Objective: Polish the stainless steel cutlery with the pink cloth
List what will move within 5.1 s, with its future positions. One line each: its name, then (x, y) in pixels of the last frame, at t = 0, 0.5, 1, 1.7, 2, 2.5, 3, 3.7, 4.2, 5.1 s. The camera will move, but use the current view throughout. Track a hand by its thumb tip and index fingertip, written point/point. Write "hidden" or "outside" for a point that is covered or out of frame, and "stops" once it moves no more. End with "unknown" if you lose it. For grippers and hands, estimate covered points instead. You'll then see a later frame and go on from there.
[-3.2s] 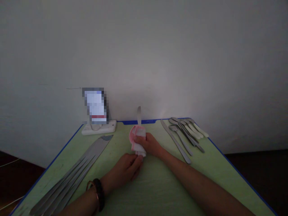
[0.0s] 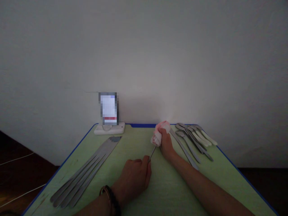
pink and white cloth: (159, 133) (158, 132) (157, 132) (153, 131) stops
left hand: (150, 163)/(150, 163) (149, 161)/(147, 161) (151, 162)/(149, 161) (155, 163)/(151, 145) stops

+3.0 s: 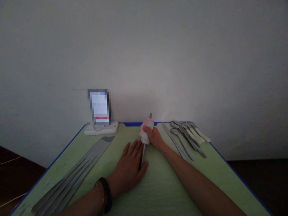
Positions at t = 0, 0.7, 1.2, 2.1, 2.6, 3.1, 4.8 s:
left hand: (148, 162)/(145, 144) (148, 162)/(145, 145) (148, 162)/(145, 145) (148, 163)/(145, 145) (148, 162)/(145, 145) (148, 163)/(145, 145) (141, 162)/(144, 144)

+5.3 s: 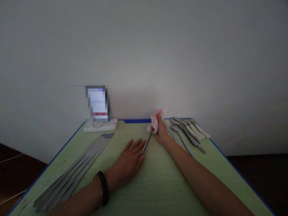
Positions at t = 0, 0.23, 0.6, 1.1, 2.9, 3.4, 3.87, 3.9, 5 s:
stainless steel table knife: (150, 134) (145, 133) (148, 137) (147, 131) (148, 133) (149, 137) (144, 133) (145, 134) (146, 129)
pink and white cloth: (155, 121) (146, 126) (152, 122) (153, 122) hidden (160, 120) (150, 124) (150, 124) (147, 125)
left hand: (146, 157)/(149, 146) (145, 157)/(148, 146) (143, 158)/(149, 147) (138, 144)/(142, 152) (141, 149)/(135, 165) (141, 151)/(135, 168) (140, 145)/(136, 160) (140, 146)/(136, 160) (141, 148)/(140, 157)
right hand: (160, 111)/(154, 123) (145, 119)/(145, 130) (153, 113)/(150, 124) (152, 114)/(149, 123) unknown

